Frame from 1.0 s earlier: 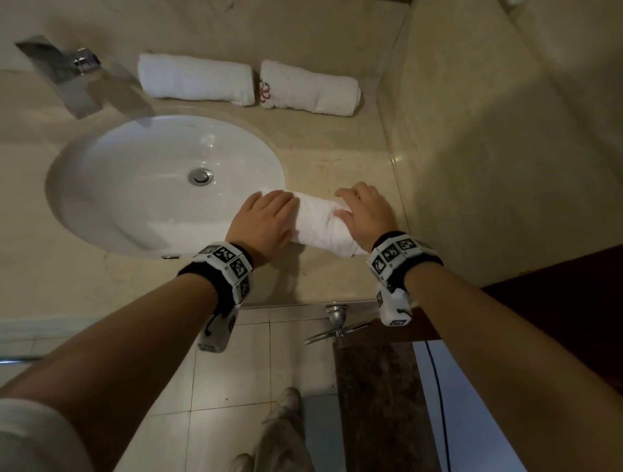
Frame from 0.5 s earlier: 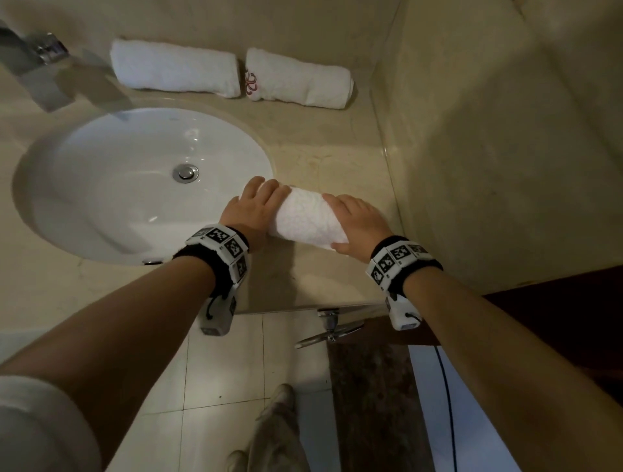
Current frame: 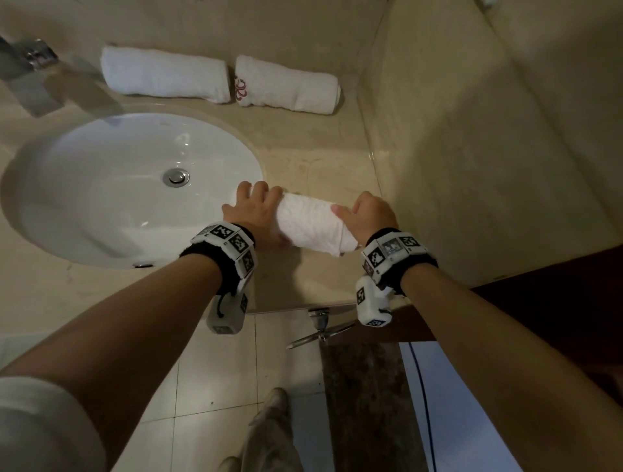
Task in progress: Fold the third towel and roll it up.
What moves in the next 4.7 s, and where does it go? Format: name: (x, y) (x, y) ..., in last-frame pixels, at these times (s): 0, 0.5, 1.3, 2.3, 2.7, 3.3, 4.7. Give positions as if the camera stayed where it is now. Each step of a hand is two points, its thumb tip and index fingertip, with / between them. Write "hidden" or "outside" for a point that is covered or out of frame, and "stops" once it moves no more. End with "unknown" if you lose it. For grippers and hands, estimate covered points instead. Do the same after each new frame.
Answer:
white rolled towel: (307, 222) (307, 224) (300, 221) (335, 145) (341, 120) (351, 116) (352, 94)
white rolled towel with red logo: (287, 87) (287, 87) (287, 87) (287, 87) (286, 79) (301, 106) (307, 107)
left hand: (297, 243)/(281, 193) (294, 246)/(279, 195) (273, 233)/(279, 191) (260, 141)/(253, 104) (265, 95)/(266, 60) (297, 118)/(283, 95) (261, 64)/(247, 69)
right hand: (334, 203)/(356, 210) (338, 213)/(348, 218) (300, 258)/(299, 196) (325, 175)/(361, 150) (325, 144)/(366, 129) (335, 135)/(374, 128) (306, 76)/(312, 61)

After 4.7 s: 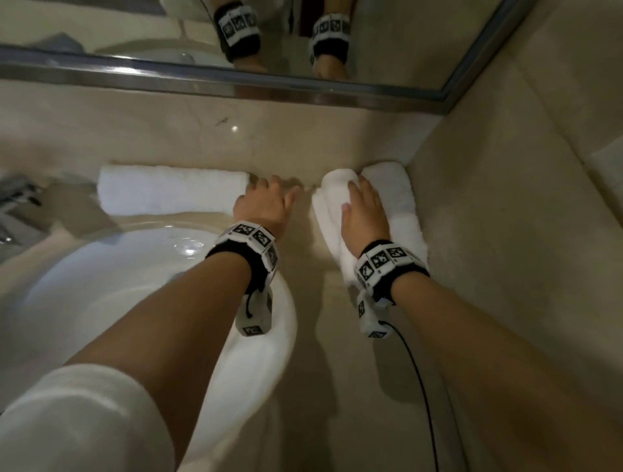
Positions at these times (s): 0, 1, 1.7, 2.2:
white rolled towel with red logo: (341, 222) (354, 225) stops
long white rolled towel: (175, 190) (221, 209) (316, 231) (316, 228)
left hand: (292, 189)/(272, 184) (190, 219)/(202, 181) (323, 222)/(309, 194) (331, 217)/(311, 185)
right hand: (345, 201)/(350, 178) (254, 246)/(260, 203) (335, 236)/(352, 232) (360, 300)/(360, 218)

